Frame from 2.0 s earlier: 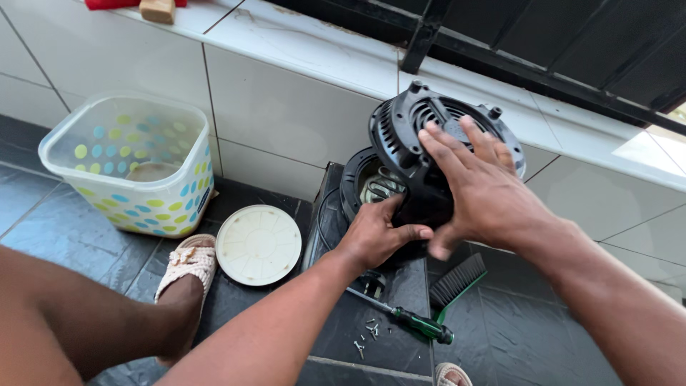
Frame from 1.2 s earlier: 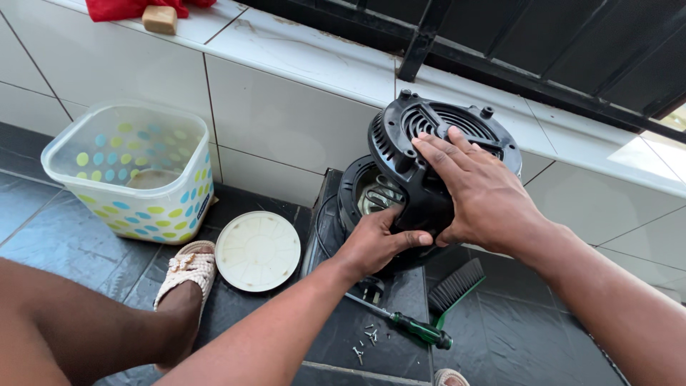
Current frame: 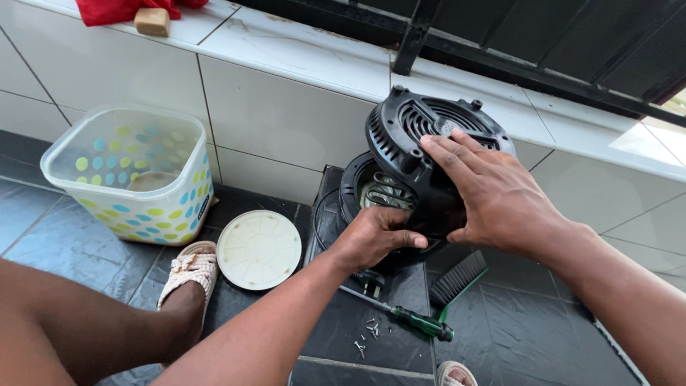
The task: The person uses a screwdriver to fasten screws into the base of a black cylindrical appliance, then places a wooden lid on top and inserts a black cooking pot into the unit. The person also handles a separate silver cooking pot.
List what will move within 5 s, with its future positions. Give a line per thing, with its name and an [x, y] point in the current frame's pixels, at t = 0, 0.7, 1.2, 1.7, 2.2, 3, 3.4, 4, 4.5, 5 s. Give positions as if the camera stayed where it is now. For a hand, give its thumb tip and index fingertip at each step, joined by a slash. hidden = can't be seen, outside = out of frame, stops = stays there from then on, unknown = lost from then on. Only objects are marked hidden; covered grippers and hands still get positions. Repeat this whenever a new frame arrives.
left hand: [423, 242]/[416, 238] [419, 239]/[422, 226] [426, 235]/[423, 220] [427, 226]/[416, 215] [418, 225]/[402, 218] [420, 226]/[409, 213] [419, 226]/[402, 215] [421, 229]/[417, 223] [353, 124]/[380, 118] [371, 114]/[382, 111]
right hand: [447, 244]/[425, 137] [455, 237]/[421, 146] [453, 242]/[417, 148] [433, 244]/[413, 143] [485, 151]/[487, 141] [501, 167]/[514, 154] [505, 171]/[517, 161] [496, 164]/[517, 158] [503, 159]/[531, 145] [501, 166]/[526, 160]

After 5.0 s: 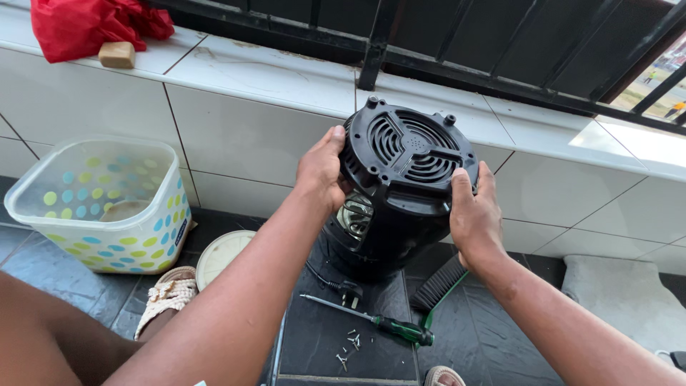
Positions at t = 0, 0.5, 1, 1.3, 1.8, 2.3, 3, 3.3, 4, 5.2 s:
left hand: [338, 131]/[348, 127] [328, 122]/[352, 135] [357, 129]/[357, 141] [354, 130]/[354, 138] [360, 125]/[331, 141] [399, 249]/[392, 233] [401, 241]/[402, 228] [403, 246]/[397, 226] [390, 245]/[397, 218] [398, 242]/[391, 235]
right hand: [461, 172]/[486, 164] [465, 157]/[491, 145] [454, 150]/[479, 136] [446, 156]/[459, 145] [457, 164]/[469, 150] [462, 160]/[466, 155] [463, 163]/[478, 158] [466, 168]/[471, 159] [462, 162]/[471, 159] [387, 247]/[399, 174]

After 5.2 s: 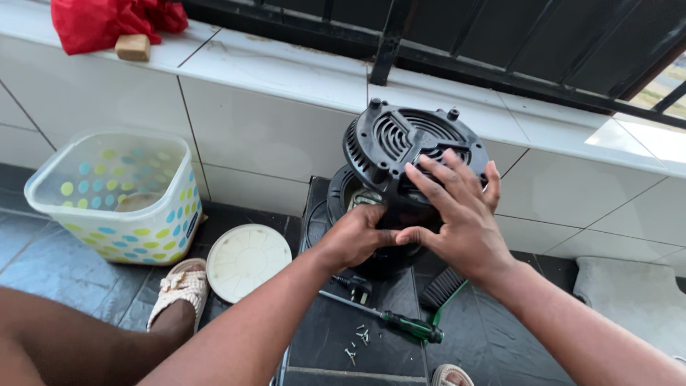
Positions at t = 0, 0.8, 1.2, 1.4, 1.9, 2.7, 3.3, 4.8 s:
black cylindrical air fryer: [402, 191] [403, 187] [389, 190] [386, 185] [389, 185] [398, 186] stops
left hand: [409, 237]/[402, 231] [409, 238]/[396, 224] [438, 243]/[425, 224] [417, 239]/[417, 222] [359, 139]/[363, 152] [376, 136]/[384, 146] [343, 133]/[342, 160] [370, 138]/[366, 155]
right hand: [399, 242]/[412, 169] [394, 231]/[421, 170] [429, 238]/[430, 174] [429, 214]/[427, 149] [400, 208]/[379, 155] [425, 175]/[456, 123] [411, 206]/[411, 148] [387, 292]/[404, 282]

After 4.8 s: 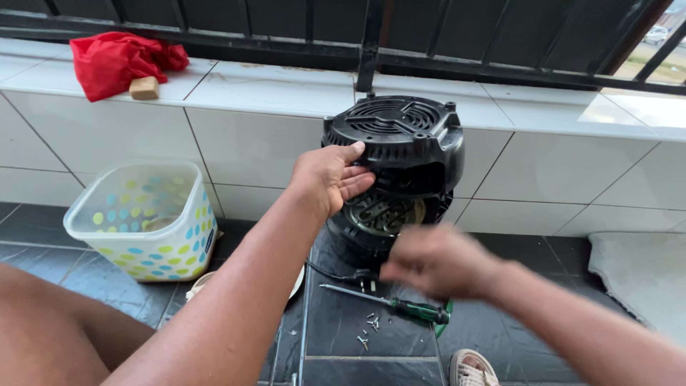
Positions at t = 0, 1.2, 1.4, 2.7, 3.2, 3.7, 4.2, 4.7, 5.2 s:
green and black screwdriver: [393, 303] [455, 131] [474, 115] [503, 106] [483, 92] [471, 99] [455, 86] [454, 90] [456, 95]
left hand: [359, 141]/[358, 157] [356, 132]/[357, 146] [360, 125]/[364, 124] [388, 152]/[388, 150] [373, 154]/[378, 152] [365, 156]/[364, 153] [366, 157]/[363, 153] [365, 156]/[353, 153] [365, 155]/[361, 152]
right hand: [390, 280]/[406, 269] [469, 157]/[445, 124] [488, 133]/[463, 109] [546, 106]/[525, 54] [518, 64]/outside [502, 81]/[524, 34] [473, 66]/[481, 23] [474, 32]/[526, 3] [482, 39]/[514, 7]

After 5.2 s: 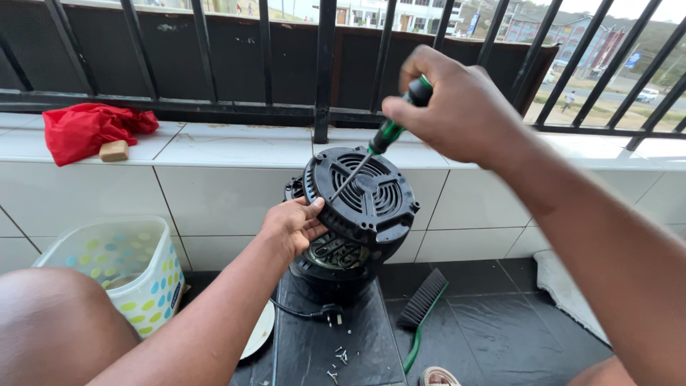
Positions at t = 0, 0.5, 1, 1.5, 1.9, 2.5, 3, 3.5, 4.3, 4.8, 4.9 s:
green and black screwdriver: [374, 149] [373, 141] [381, 153] [365, 147] [379, 152] [368, 146] [366, 142] [371, 145] [450, 194] [378, 322] [365, 327]
right hand: [385, 110]/[407, 87] [391, 112]/[409, 67] [391, 121]/[428, 98] [376, 110]/[418, 91] [398, 116]/[432, 98] [381, 106]/[410, 77] [387, 106]/[410, 72] [388, 96]/[413, 75] [489, 150]/[496, 149] [404, 304]/[405, 309] [391, 311]/[394, 314]

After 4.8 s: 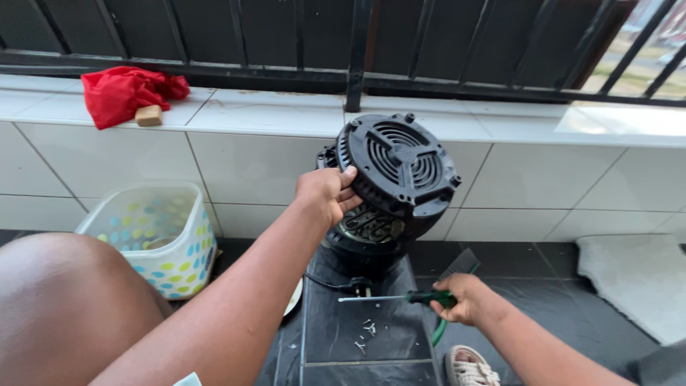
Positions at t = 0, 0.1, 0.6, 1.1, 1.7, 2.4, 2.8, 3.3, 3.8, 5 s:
green and black screwdriver: [407, 297] [394, 302] [386, 304] stops
left hand: [351, 170]/[353, 169] [349, 171]/[351, 170] [352, 169]/[344, 155] [342, 124]/[337, 144] [340, 142]/[332, 143] [335, 153]/[326, 162] [339, 159]/[332, 167] [333, 145]/[341, 152] [346, 154]/[343, 163] [368, 159]/[365, 165]
right hand: [433, 281]/[434, 286] [420, 287]/[422, 290] [441, 166]/[435, 173] [439, 127]/[441, 132] [426, 152]/[428, 155] [420, 158]/[425, 162] [419, 160]/[431, 161] [417, 151]/[424, 152] stops

